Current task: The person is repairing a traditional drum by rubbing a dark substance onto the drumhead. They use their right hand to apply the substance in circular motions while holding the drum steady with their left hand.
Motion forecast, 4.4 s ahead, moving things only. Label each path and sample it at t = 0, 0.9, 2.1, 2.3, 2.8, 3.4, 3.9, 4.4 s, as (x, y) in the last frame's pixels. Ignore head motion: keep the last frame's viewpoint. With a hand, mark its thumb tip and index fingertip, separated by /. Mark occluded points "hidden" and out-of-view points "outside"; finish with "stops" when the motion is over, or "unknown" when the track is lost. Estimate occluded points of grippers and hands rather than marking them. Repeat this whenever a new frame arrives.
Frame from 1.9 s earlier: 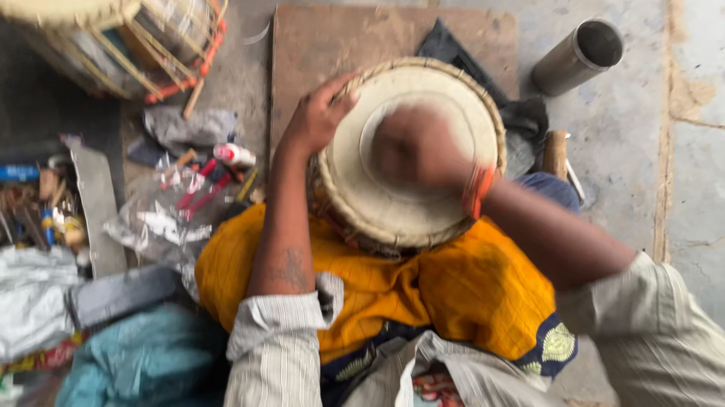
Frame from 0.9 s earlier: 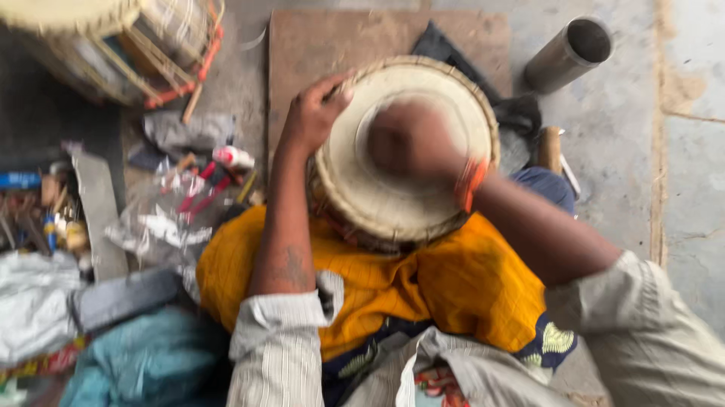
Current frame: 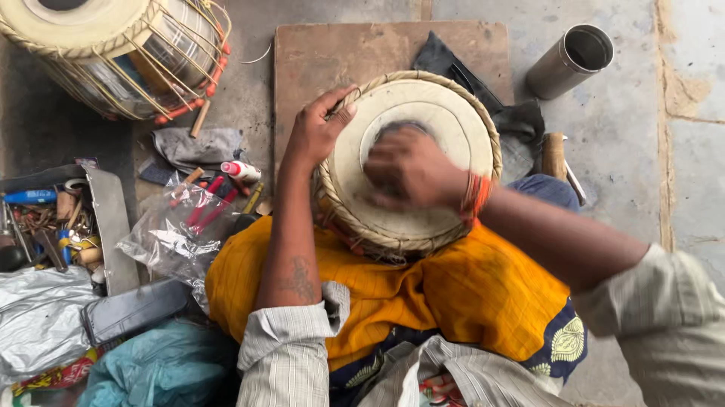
right hand: (377, 162)/(381, 147) (375, 155)/(389, 144) (374, 126)/(389, 117) (373, 134)/(389, 128) (370, 153)/(383, 146) (372, 138)/(382, 126) (372, 162)/(379, 148) (378, 124)/(383, 114)

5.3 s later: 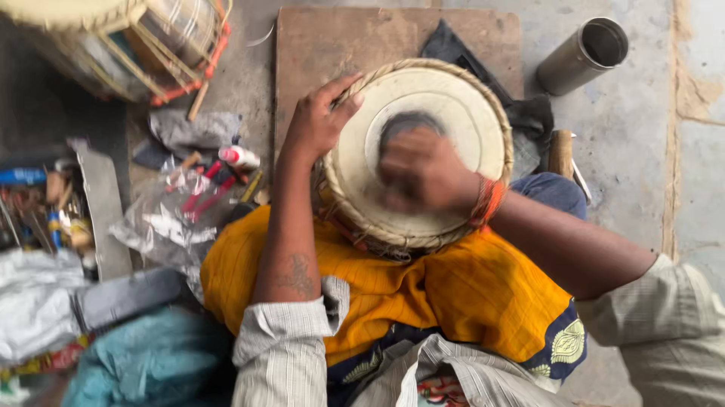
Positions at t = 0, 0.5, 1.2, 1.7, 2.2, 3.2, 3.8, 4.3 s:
left hand: (360, 100)/(355, 77) (362, 99)/(358, 73) (362, 97)/(358, 72) (359, 100)/(355, 76) (359, 97)/(355, 73) (360, 98)/(356, 74) (363, 99)/(358, 72) (362, 96)/(329, 96)
right hand: (381, 173)/(395, 154) (382, 129)/(396, 115) (370, 136)/(385, 126) (373, 139)/(384, 130) (377, 118)/(396, 109) (384, 117)/(394, 102) (377, 125)/(388, 111) (384, 140)/(390, 119)

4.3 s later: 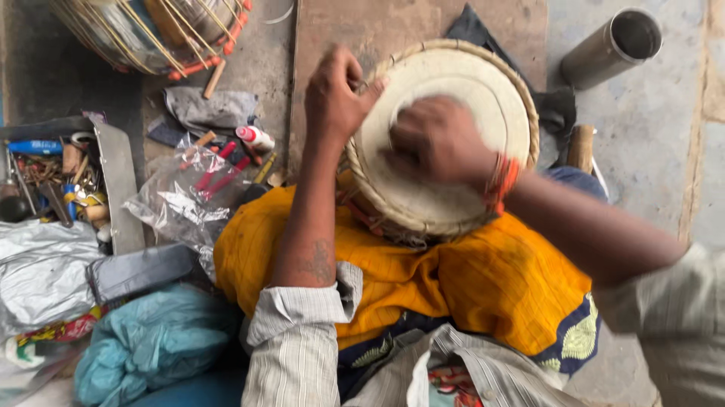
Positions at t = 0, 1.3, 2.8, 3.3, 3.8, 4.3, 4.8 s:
left hand: (385, 80)/(352, 78) (363, 60)/(355, 66) (361, 56)/(362, 62) (358, 59)/(360, 64) stops
right hand: (407, 126)/(415, 104) (417, 118)/(416, 109) (409, 94)/(427, 91) (394, 129)/(409, 121) (396, 108)/(409, 102) (390, 134)/(409, 125) (401, 103)/(414, 101)

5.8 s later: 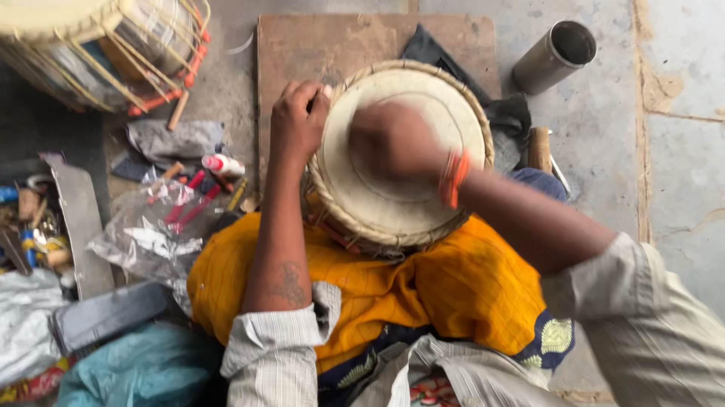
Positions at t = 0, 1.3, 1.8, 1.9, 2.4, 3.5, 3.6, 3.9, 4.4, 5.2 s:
right hand: (358, 130)/(367, 122) (360, 135)/(357, 124) (354, 127)/(362, 120) (353, 135)/(357, 126) (347, 144)/(350, 137) (329, 148)/(333, 135) (328, 142)/(337, 129) (331, 135)/(342, 123) (345, 146)/(339, 131) (336, 122)/(354, 117)

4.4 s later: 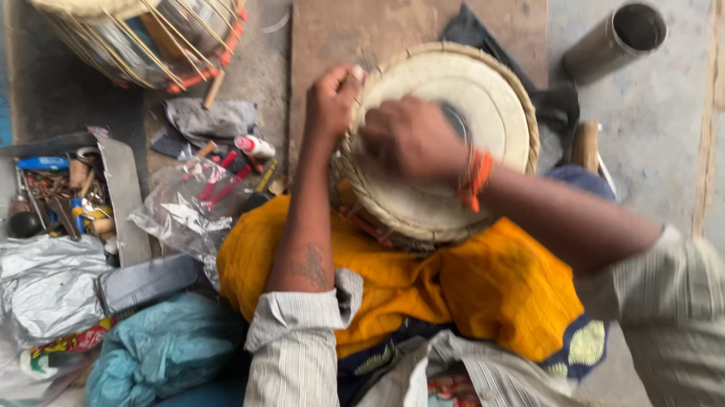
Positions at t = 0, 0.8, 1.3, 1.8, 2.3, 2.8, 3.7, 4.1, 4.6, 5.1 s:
cream-headed laced drum with black center: (437, 146) (441, 144) (444, 141) (444, 142) (438, 147) (427, 144) (405, 146) stops
left hand: (357, 69)/(360, 76) (352, 64)/(359, 74) (387, 86)/(376, 53) (386, 83)/(378, 56) (382, 87)/(375, 59) (383, 100)/(369, 61) (463, 118)/(448, 117) (450, 104)/(438, 109) (447, 101)/(433, 109) (445, 85)/(429, 94)
right hand: (381, 131)/(375, 114) (372, 105)/(392, 100) (407, 147)/(416, 128) (411, 118)/(426, 113) (412, 147)/(420, 132) (399, 113)/(411, 90) (465, 94)/(465, 65) stops

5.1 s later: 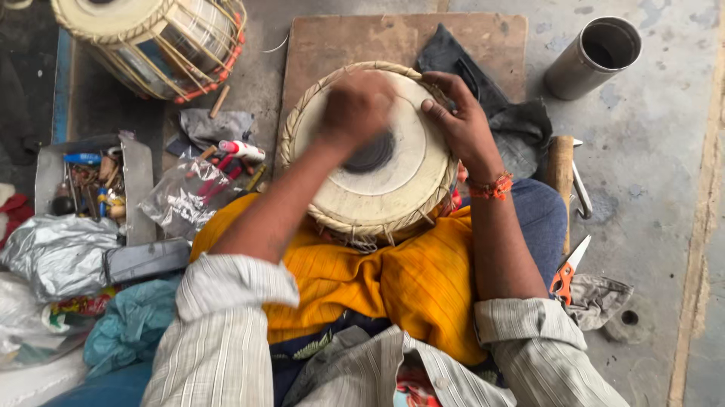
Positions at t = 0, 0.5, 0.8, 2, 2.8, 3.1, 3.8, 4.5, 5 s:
left hand: (402, 100)/(389, 108) (407, 111)/(393, 119) (402, 95)/(390, 108) (390, 81)/(381, 100) (385, 88)/(382, 93) (406, 111)/(403, 110) (399, 104)/(389, 106) (398, 100)/(394, 103) (413, 108)/(395, 113)

